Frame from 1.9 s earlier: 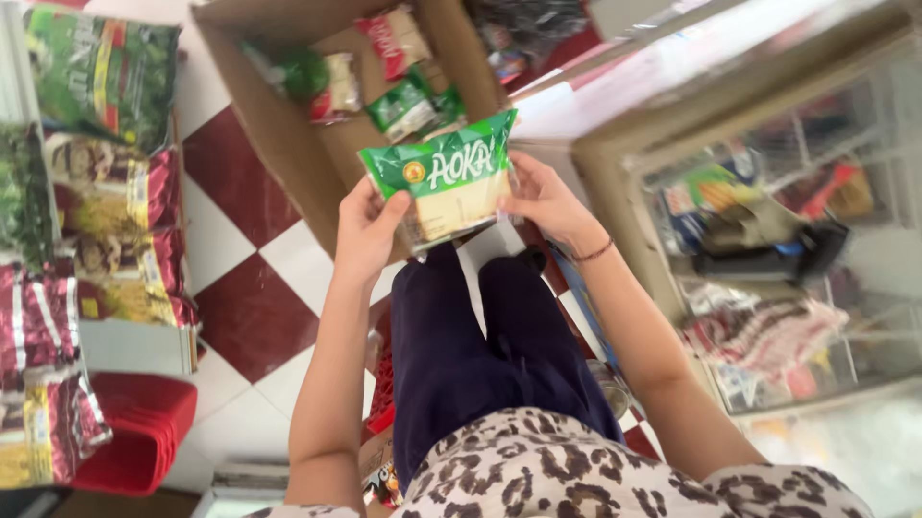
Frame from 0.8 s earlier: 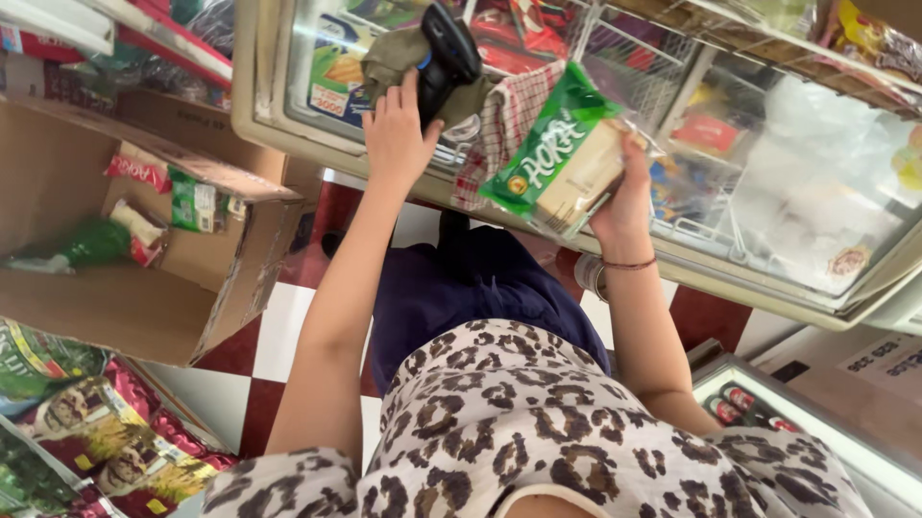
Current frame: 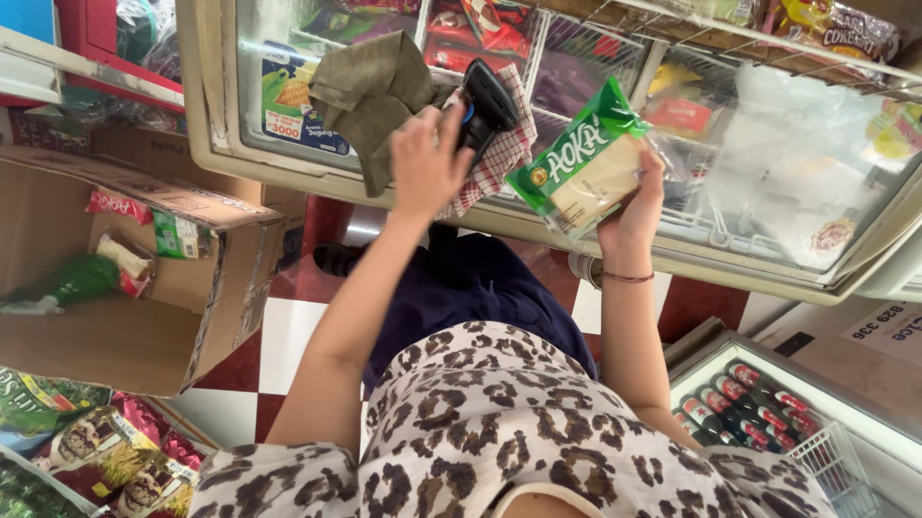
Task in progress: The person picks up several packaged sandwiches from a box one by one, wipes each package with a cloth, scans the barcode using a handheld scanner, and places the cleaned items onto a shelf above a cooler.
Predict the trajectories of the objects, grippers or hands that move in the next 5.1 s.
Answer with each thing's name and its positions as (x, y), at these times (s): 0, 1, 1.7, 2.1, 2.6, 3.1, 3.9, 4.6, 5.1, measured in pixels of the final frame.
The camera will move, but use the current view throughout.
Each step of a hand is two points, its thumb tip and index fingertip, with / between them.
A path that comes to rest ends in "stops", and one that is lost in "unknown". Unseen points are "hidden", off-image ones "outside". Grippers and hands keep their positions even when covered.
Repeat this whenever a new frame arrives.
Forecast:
green Aoka sandwich pack: (588, 163) (474, 154) (443, 121) (430, 141) (455, 135) (469, 149) (565, 143) (618, 206) (621, 215)
black handheld barcode scanner: (483, 108) (453, 126) (453, 126) (453, 126) (453, 126) (453, 126) (453, 126) (518, 125) (449, 57)
olive green cloth: (369, 98) (372, 142) (377, 246) (320, 195) (422, 232) (410, 226) (400, 168) (467, 119) (467, 119)
left hand: (473, 152)/(457, 104) (437, 188)/(386, 102) (411, 256)/(364, 195) (420, 231)/(400, 200) (479, 289)/(485, 231) (480, 259)/(458, 206) (397, 192)/(392, 149) (496, 175)/(486, 111) (425, 112)/(413, 56)
right hand: (649, 155)/(632, 139) (499, 156)/(464, 127) (555, 106)/(490, 77) (473, 113)/(461, 86) (504, 132)/(459, 114) (491, 154)/(438, 139) (662, 132)/(616, 95) (688, 219)/(665, 180) (685, 231)/(669, 191)

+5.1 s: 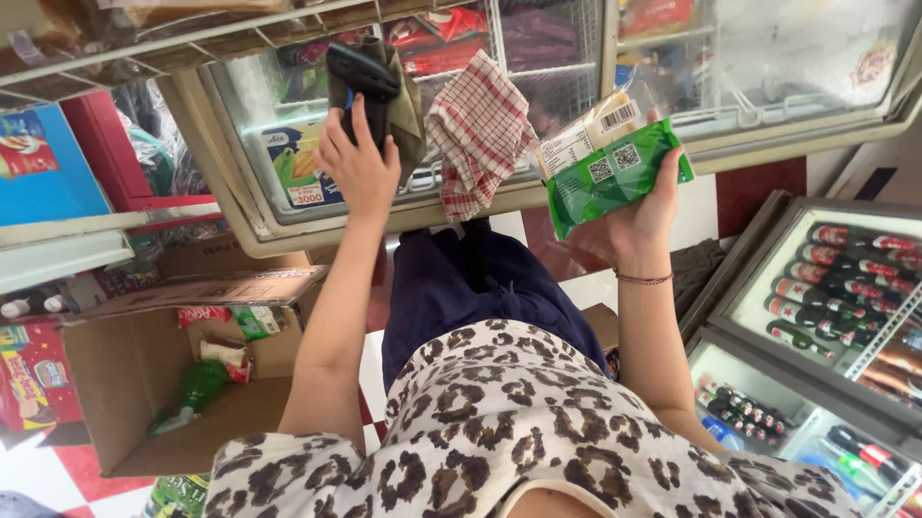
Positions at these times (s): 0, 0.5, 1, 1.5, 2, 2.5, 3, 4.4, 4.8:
green Aoka sandwich pack: (611, 158) (609, 182) (640, 161) (642, 109) (582, 106) (547, 117) (592, 76) outside outside
black handheld barcode scanner: (366, 89) (336, 133) stops
red and white checkered cloth: (478, 132) (505, 119) (593, 163) (547, 170) (526, 166) (530, 151) (496, 166) (439, 187) (439, 187)
left hand: (395, 137)/(361, 95) (502, 159)/(513, 108) (600, 240)/(616, 171) (554, 230)/(572, 176) (550, 194)/(532, 164) (560, 240)/(568, 165) (519, 220)/(531, 189) (409, 40)/outside (398, 40)/outside
right hand: (682, 149)/(653, 115) (669, 180)/(638, 151) (649, 150)/(616, 112) (723, 122)/(675, 86) (631, 114)/(627, 78) (595, 124)/(553, 140) (717, 58)/(678, 4) outside outside

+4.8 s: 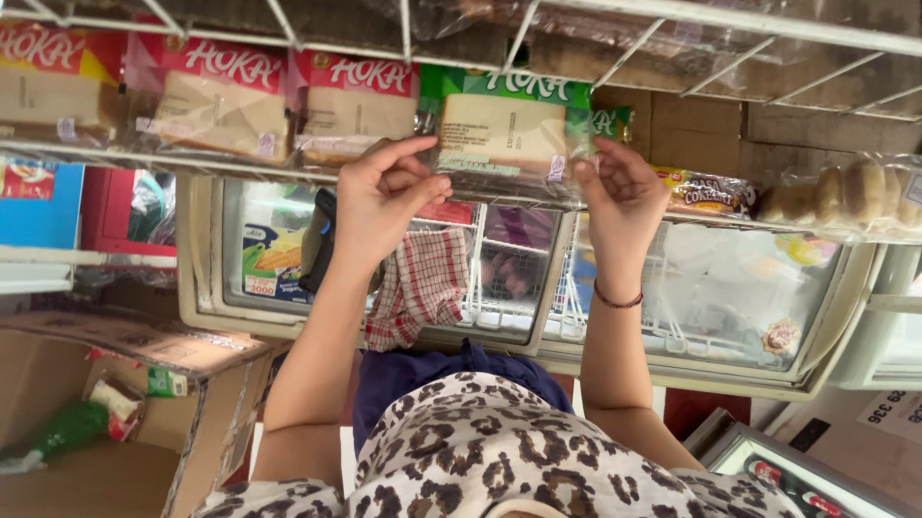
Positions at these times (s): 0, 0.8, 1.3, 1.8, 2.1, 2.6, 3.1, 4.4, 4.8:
green Aoka sandwich pack: (504, 127) (524, 118) (524, 118) hidden hidden hidden hidden hidden hidden
green Aoka sandwich pack: (167, 383) (167, 383) (167, 383) (167, 383) (167, 383) (250, 396) (200, 434) (513, 336) (542, 317)
black handheld barcode scanner: (321, 230) (321, 230) (321, 230) (321, 230) (321, 230) (321, 230) (321, 230) (414, 262) (427, 292)
left hand: (441, 182)/(432, 137) (394, 222)/(384, 190) (278, 389)/(270, 375) (228, 446)/(226, 438) (259, 422)/(257, 420) (302, 397)/(296, 412) (257, 434)/(247, 430) (425, 276)/(402, 245) (443, 303)/(410, 273)
right hand: (579, 165)/(597, 138) (598, 198)/(609, 178) (341, 306)/(329, 289) (228, 406)/(209, 400) (264, 393)/(257, 386) (290, 389)/(287, 383) (248, 387)/(247, 371) (563, 316)/(547, 298) (589, 302)/(575, 286)

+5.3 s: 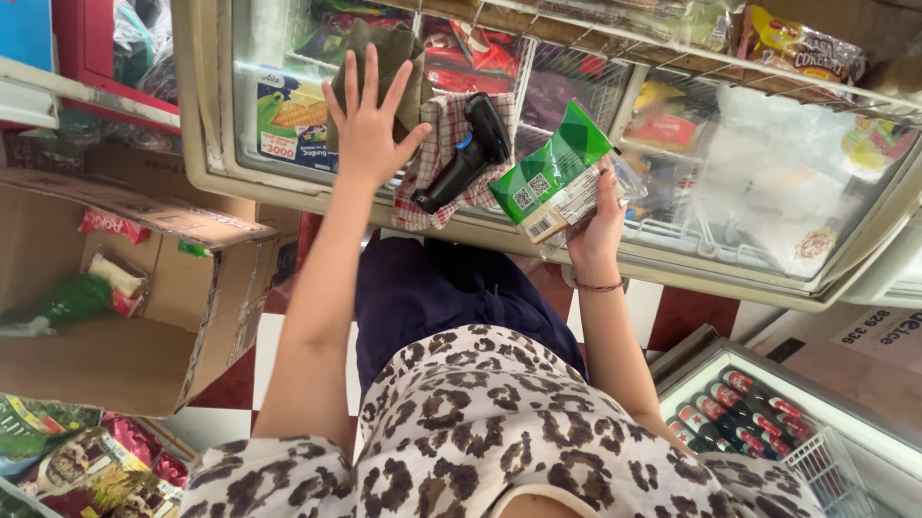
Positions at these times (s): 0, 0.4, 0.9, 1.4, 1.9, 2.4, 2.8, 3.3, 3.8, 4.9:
green Aoka sandwich pack: (559, 178) (516, 172) (445, 177) (398, 115) (386, 154) (418, 147) (361, 208) (500, 137) (567, 169) (586, 187)
olive green cloth: (380, 83) (382, 90) (412, 132) (428, 161) (358, 173) (401, 213) (319, 147) (435, 198) (374, 112) (450, 123)
red and white checkered cloth: (449, 158) (449, 158) (449, 158) (449, 158) (449, 158) (449, 158) (449, 158) (449, 158) (449, 158) (472, 133)
left hand: (430, 125)/(409, 68) (379, 101)/(373, 62) (431, 147)/(415, 88) (454, 192)/(444, 140) (401, 203)/(386, 148) (440, 241)/(477, 225) (362, 156)/(345, 95) (457, 226)/(481, 212) (434, 132)/(414, 66) (484, 177)/(487, 130)
right hand: (609, 173)/(597, 150) (567, 157)/(555, 140) (484, 158)/(449, 137) (517, 114)/(466, 91) (528, 102)/(484, 76) (507, 120)/(476, 124) (468, 179)/(425, 138) (613, 118)/(584, 72) (634, 174)/(615, 151) (630, 183)/(613, 160)

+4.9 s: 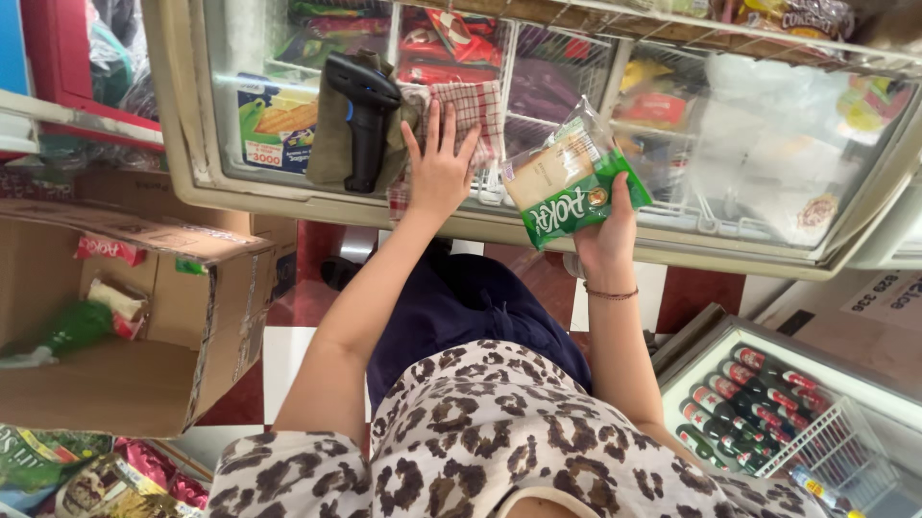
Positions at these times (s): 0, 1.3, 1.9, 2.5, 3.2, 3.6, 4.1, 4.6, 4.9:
green Aoka sandwich pack: (573, 178) (541, 144) (542, 205) (619, 136) (520, 156) (511, 144) (537, 154) (578, 149) (563, 142)
black handheld barcode scanner: (363, 115) (363, 115) (363, 115) (363, 115) (380, 90) (498, 218) (475, 177) (487, 131) (468, 187)
red and white checkered cloth: (458, 132) (504, 183) (568, 142) (501, 132) (491, 186) stops
left hand: (479, 174)/(479, 128) (494, 210)/(465, 212) (536, 190)/(538, 131) (487, 173)/(510, 131) (394, 134)/(369, 101) (472, 251)/(480, 210) (464, 220)/(460, 184) (481, 174)/(466, 112) (524, 187)/(532, 144)
right hand: (624, 171)/(606, 149) (567, 153)/(564, 121) (586, 155)/(542, 141) (710, 147)/(668, 109) (552, 149)/(540, 132) (531, 144)/(522, 123) (570, 139)/(562, 118) (616, 145)/(609, 123) (603, 135)/(583, 118)

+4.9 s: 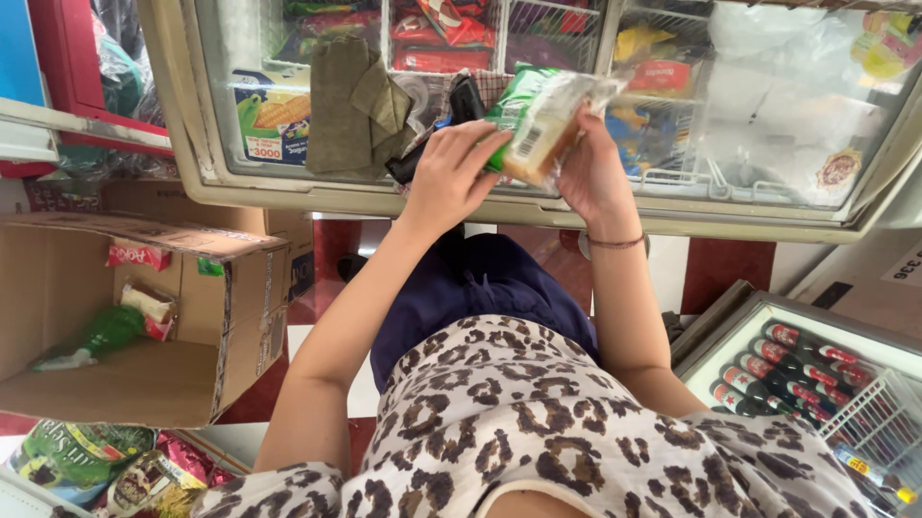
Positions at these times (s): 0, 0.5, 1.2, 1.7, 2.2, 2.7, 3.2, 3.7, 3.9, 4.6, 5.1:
green Aoka sandwich pack: (545, 124) (482, 146) outside outside outside outside hidden hidden hidden hidden hidden
green Aoka sandwich pack: (210, 266) (210, 266) (210, 266) (210, 266) (210, 266) (210, 266) (210, 266) (210, 266) (282, 272) (264, 270) (130, 319)
left hand: (504, 174)/(506, 128) (476, 167)/(462, 120) (455, 104)/outside outside outside (457, 46)/outside (320, 277)/(304, 264) (362, 296)/(345, 292) (377, 278)/(363, 269) (353, 268)/(351, 276) (284, 311)/(262, 301)
right hand: (585, 113)/(565, 97) (524, 172)/(561, 83) (664, 57)/outside outside outside (671, 2)/outside (358, 172)/(342, 157) (335, 269)/(321, 263) (346, 264)/(334, 257) (364, 266)/(356, 259) (317, 266)/(306, 246)

